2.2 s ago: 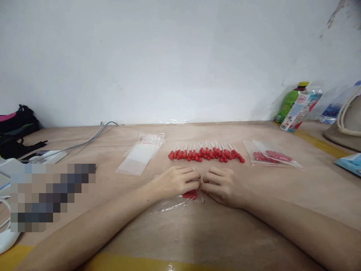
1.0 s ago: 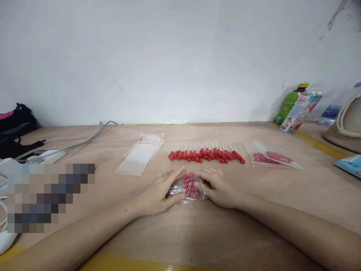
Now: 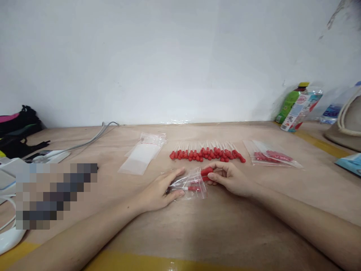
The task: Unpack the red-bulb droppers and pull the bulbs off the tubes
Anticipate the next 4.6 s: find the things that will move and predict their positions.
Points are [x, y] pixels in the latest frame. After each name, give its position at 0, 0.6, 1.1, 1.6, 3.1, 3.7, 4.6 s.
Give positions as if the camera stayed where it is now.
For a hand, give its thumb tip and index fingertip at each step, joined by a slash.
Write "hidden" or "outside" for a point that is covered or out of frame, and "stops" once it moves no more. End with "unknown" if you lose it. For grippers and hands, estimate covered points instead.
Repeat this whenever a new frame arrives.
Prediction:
bunch of red-bulb droppers: [202, 174] [228, 134] [192, 148] [188, 150] hidden hidden hidden
bunch of red-bulb droppers: [190, 187] [190, 187] [190, 187] [190, 187] [219, 126] [198, 148] hidden
right hand: [208, 176]/[204, 173] [236, 128]/[232, 128] [191, 150]/[186, 145] [197, 149]/[197, 151] [223, 124]/[224, 119] [199, 148]/[198, 149] [204, 204]/[194, 186]

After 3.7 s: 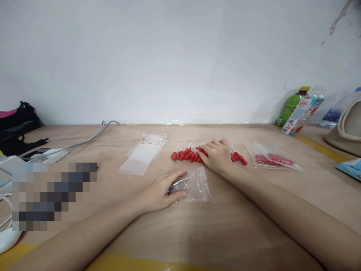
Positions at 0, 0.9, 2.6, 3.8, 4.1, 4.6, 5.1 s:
clear zip bag: [190, 187] [189, 187] [145, 152] [141, 156] stops
clear zip bag: [279, 157] [279, 157] [256, 221] [207, 208] [206, 206] [203, 202] [203, 192]
right hand: [200, 150]/[200, 150] [207, 206]/[196, 188] [218, 194]/[231, 200] [187, 188]/[180, 184] [188, 180]/[185, 184] [188, 182]/[187, 185] [208, 200]/[205, 182]

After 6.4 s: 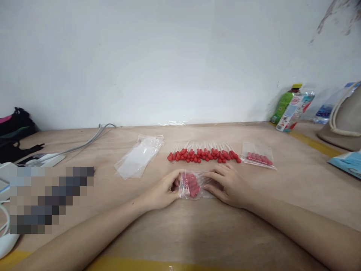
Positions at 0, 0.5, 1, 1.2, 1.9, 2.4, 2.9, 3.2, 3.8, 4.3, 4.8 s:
bunch of red-bulb droppers: [191, 181] [182, 174] [164, 164] [136, 138] [169, 154] [169, 154] [169, 154] [169, 154] [169, 154] hidden hidden
bunch of red-bulb droppers: hidden [193, 187] [193, 187] [193, 187] [193, 187] [193, 187] [193, 187] [193, 185] [149, 139] [173, 153] [171, 153]
left hand: [191, 192]/[193, 176] [179, 177]/[180, 173] [160, 162]/[161, 159] [138, 139]/[138, 134] [168, 162]/[169, 150] [169, 163]/[169, 155] [190, 193]/[195, 184] [190, 192]/[191, 188] [150, 140]/[150, 134] [171, 152]/[179, 148] [175, 158]/[177, 152]

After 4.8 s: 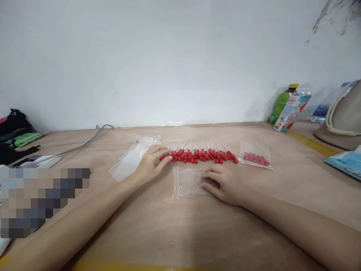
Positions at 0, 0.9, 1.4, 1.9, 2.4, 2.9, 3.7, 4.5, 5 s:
clear zip bag: [192, 184] [189, 187] [137, 167] [134, 167] [129, 171] stops
clear zip bag: [256, 155] [256, 155] [257, 156] [264, 137] [198, 205] [189, 201] [185, 193] [183, 196] [182, 196]
left hand: [171, 159]/[174, 153] [171, 173]/[170, 155] [137, 153]/[137, 153] [150, 155]/[148, 147] [172, 174]/[178, 161] [183, 186]/[185, 181] [178, 180]/[178, 178] [198, 182]/[206, 182] [196, 179]/[200, 184]
right hand: [204, 185]/[201, 180] [241, 148]/[252, 145] [249, 143]/[265, 142] [272, 127]/[283, 118] [195, 183]/[187, 169] [204, 176]/[215, 181] [204, 183]/[200, 171] [201, 183]/[201, 168] [207, 187]/[201, 190]

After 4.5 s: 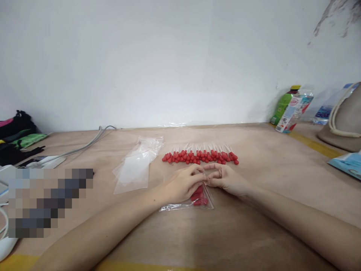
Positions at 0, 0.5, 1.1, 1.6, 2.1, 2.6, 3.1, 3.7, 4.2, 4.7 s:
clear zip bag: [189, 196] [187, 195] [187, 195] [191, 192] [189, 190] stops
bunch of red-bulb droppers: hidden hidden hidden [194, 184] [196, 185] [208, 176] [241, 136] [231, 152] hidden hidden
left hand: [201, 183]/[209, 182] [199, 180]/[203, 185] [200, 182]/[203, 184] [194, 185]/[199, 173] [191, 203]/[195, 177] stops
right hand: [204, 184]/[204, 169] [210, 188]/[204, 191] [212, 190]/[209, 193] [204, 183]/[201, 186] [202, 191]/[200, 182] [210, 179]/[210, 173] [244, 138]/[245, 134] [240, 155]/[227, 146] [227, 162]/[226, 161] unknown

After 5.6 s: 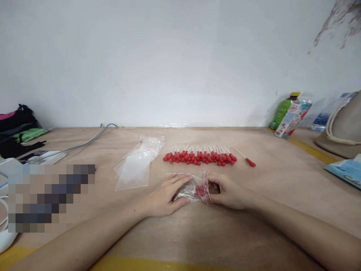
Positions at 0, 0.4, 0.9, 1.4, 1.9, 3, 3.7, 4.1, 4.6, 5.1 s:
clear zip bag: [190, 189] [190, 191] [190, 190] [193, 186] [193, 187] [192, 188] [190, 189] [167, 160] [138, 162] [138, 162]
bunch of red-bulb droppers: [198, 191] [202, 193] [203, 190] [215, 164] [226, 148] hidden hidden hidden hidden hidden
single red-bulb dropper: [246, 159] [246, 159] [246, 159] [246, 159] [246, 159] [246, 159] [245, 158] [249, 153] [256, 152] [223, 179]
left hand: [189, 201]/[194, 178] [190, 204]/[196, 179] [189, 204]/[195, 180] [188, 201]/[197, 180] [189, 203]/[198, 186] unknown
right hand: [205, 198]/[206, 193] [213, 199]/[210, 195] [210, 197]/[209, 191] [221, 162]/[214, 160] [231, 149]/[225, 144] [211, 199]/[202, 192] [240, 158]/[247, 156] [249, 154]/[247, 155] [253, 150]/[262, 138] [223, 178]/[216, 172]

